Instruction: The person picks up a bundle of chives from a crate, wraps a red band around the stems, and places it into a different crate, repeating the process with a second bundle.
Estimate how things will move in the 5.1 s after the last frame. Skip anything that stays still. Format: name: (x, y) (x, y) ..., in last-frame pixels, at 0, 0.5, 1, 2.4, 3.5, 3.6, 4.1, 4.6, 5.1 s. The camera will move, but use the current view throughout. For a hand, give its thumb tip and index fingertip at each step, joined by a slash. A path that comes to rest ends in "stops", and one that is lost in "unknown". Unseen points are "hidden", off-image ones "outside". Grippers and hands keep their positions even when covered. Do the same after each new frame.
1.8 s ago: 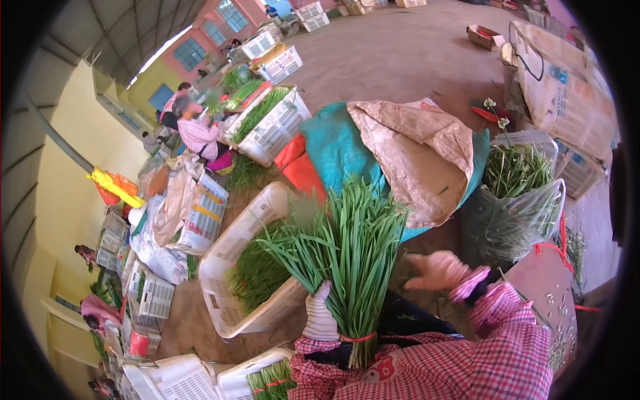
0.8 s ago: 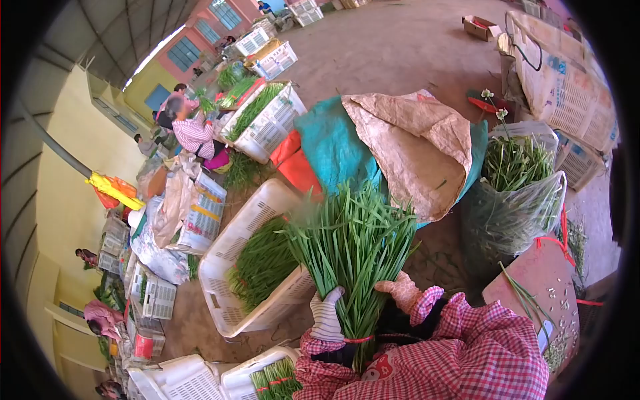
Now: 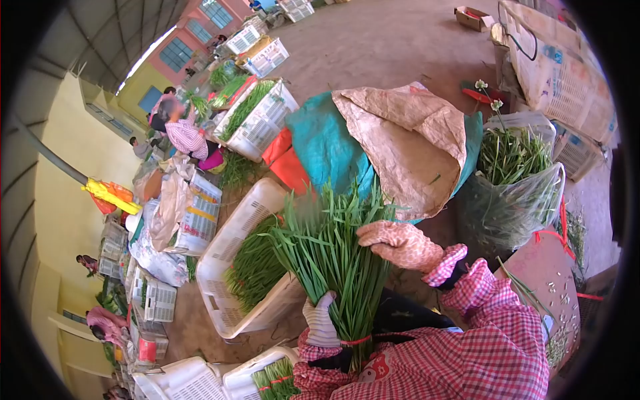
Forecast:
chive bundle with red band: (342, 275) (343, 274) (341, 272) (346, 272) (343, 267) (348, 265) (348, 271) (351, 271) (321, 279)
left hand: (332, 294)/(330, 281) (332, 293)/(330, 281) (331, 293)/(328, 281) (334, 292)/(331, 280) (338, 293)/(333, 280) (341, 291)/(337, 278) (337, 291)/(334, 282) (342, 292)/(339, 282) (296, 280)/(306, 273)
right hand: (375, 254)/(365, 246) (370, 233)/(372, 221) (375, 238)/(377, 238) (391, 267)/(386, 250) (365, 282)/(356, 273) (355, 295)/(345, 283) (371, 290)/(362, 276) (367, 226)/(366, 221) (409, 246)/(403, 208)

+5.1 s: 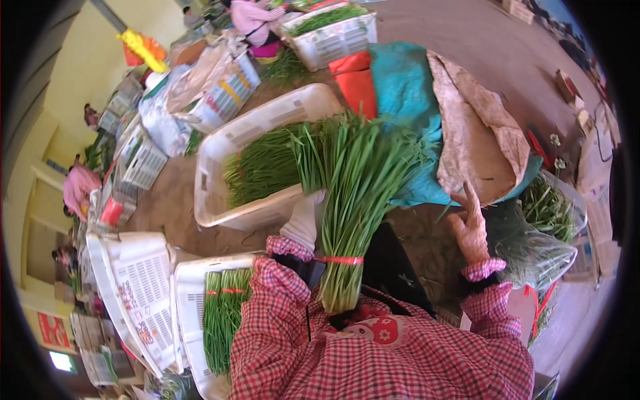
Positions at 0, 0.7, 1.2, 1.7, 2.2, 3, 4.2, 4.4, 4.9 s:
chive bundle with red band: (348, 205) (215, 294) (199, 319) (185, 348) (193, 351) (196, 361) (205, 368) (210, 366) (215, 344)
left hand: (324, 193)/(336, 191) (234, 268)/(255, 254) (191, 330)/(167, 316) (202, 321)/(194, 305) (217, 311)/(210, 296) (205, 342)/(211, 309) (228, 342)/(226, 311) (234, 336)/(231, 310) (203, 341)/(201, 326)
right hand: (454, 220)/(466, 183) (267, 272)/(233, 232) (207, 293)/(195, 255) (213, 326)/(181, 296) (200, 321)/(192, 319) (224, 300)/(192, 266) (145, 308)/(151, 308) (148, 276)/(147, 276) (241, 337)/(210, 304)

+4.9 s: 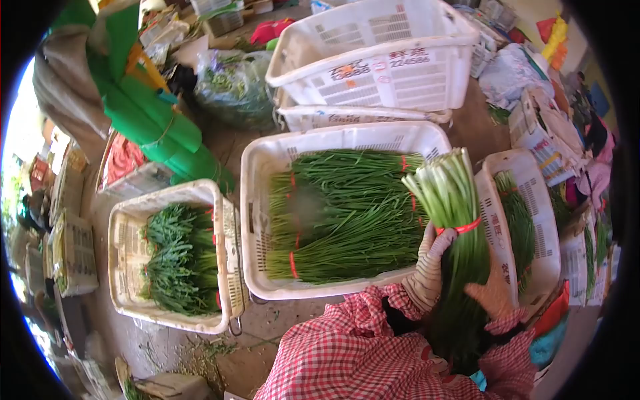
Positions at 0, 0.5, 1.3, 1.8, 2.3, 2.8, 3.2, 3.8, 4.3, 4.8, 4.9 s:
chive bundle with red band: (460, 262) (374, 179) (355, 176) (346, 179) (334, 188) (345, 191) (394, 191) hidden hidden hidden hidden
chive bundle with red band: hidden hidden hidden hidden hidden hidden hidden (518, 258) (489, 268) (492, 266) (498, 263)
left hand: (449, 230)/(449, 213) (361, 265)/(350, 241) (344, 210)/(339, 199) (343, 209)/(336, 196) (344, 213)/(336, 200) (342, 217)/(335, 212) (337, 211)/(332, 201) (336, 188)/(330, 175) (440, 229)/(439, 212) (450, 228)/(452, 213) (461, 226)/(461, 210)
right hand: (461, 289)/(484, 238) (402, 194)/(382, 164) (337, 226)/(336, 222) (335, 225)/(335, 223) (344, 210)/(342, 205) (301, 231)/(298, 229) (398, 218)/(398, 224) (530, 285)/(529, 283) (498, 294)/(502, 290) (499, 292)/(506, 286) (504, 293)/(509, 288)

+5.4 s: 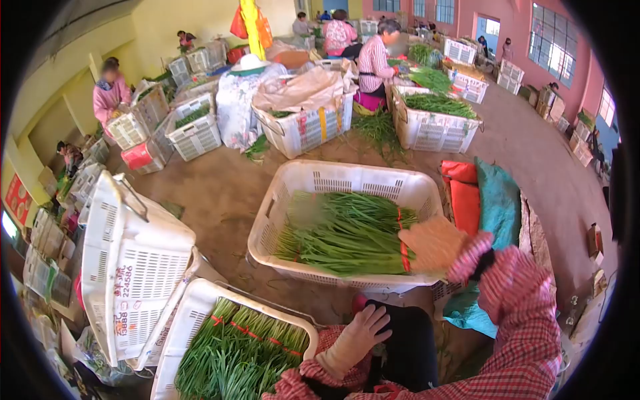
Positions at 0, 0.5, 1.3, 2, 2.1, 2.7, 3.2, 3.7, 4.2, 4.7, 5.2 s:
chive bundle with red band: (365, 250) (323, 320) (352, 317) (346, 312) (349, 313) (366, 322) (344, 306) (325, 313) (334, 325) (319, 324) (329, 308)
left hand: (367, 319)/(382, 310) (312, 331)/(334, 312) (346, 330)/(370, 318) (329, 307)/(353, 296) (332, 307)/(354, 296) (354, 317)/(369, 305) (362, 331)/(350, 314) (363, 354)/(353, 340) (376, 353)/(370, 339) (386, 356)/(382, 343) (329, 322)/(325, 302)
right hand: (416, 256)/(418, 244) (394, 395)/(394, 362) (485, 287)/(475, 291) (522, 334)/(525, 321) (510, 345)/(514, 332) (428, 382)/(429, 370) (432, 375)/(429, 375) (459, 384)/(455, 373) (434, 372)/(434, 363) (426, 375)/(423, 358) (424, 375)/(423, 364)

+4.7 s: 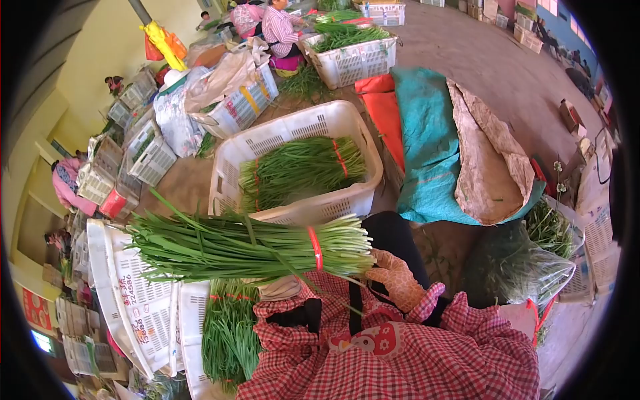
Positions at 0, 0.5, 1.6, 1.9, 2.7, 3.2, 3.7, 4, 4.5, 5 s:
chive bundle with red band: (258, 250) (256, 234) (372, 199) (393, 192) (424, 214) (418, 207) (425, 215) (427, 217) (432, 217) (416, 208)
left hand: (333, 265)/(329, 254) (246, 236)/(243, 223) (364, 221)/(358, 210) (377, 208)/(375, 199) (411, 229)/(408, 209) (401, 221)/(400, 199) (411, 230)/(409, 209) (415, 236)/(412, 211) (414, 233)/(412, 209) (398, 221)/(395, 203)
right hand: (364, 269)/(363, 254) (384, 277)/(380, 265) (379, 232)/(381, 213) (437, 214)/(440, 198) (480, 189)/(485, 173) (532, 258)/(508, 247) (536, 203)/(536, 198) (503, 194)/(504, 181) (554, 213)/(547, 217) (543, 247)/(538, 237)

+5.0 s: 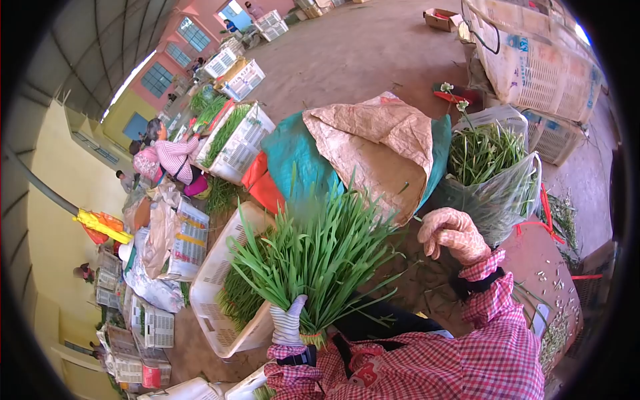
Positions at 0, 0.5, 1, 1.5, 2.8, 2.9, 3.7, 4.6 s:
chive bundle with red band: (315, 275) (312, 276) (314, 272) (307, 274) (239, 285) (234, 288) (272, 272) (247, 293)
left hand: (303, 298)/(295, 284) (306, 297)/(293, 284) (302, 298)/(293, 284) (296, 298)/(284, 282) (231, 291)/(231, 283) (230, 293)/(229, 287) (254, 323)/(257, 304) (248, 314)/(244, 305)
right hand: (443, 230)/(430, 225) (366, 248)/(357, 237) (393, 215)/(381, 189) (434, 192)/(413, 204) (335, 336)/(320, 299) (299, 337)/(287, 291) (304, 302)/(282, 294) (277, 314)/(271, 290)

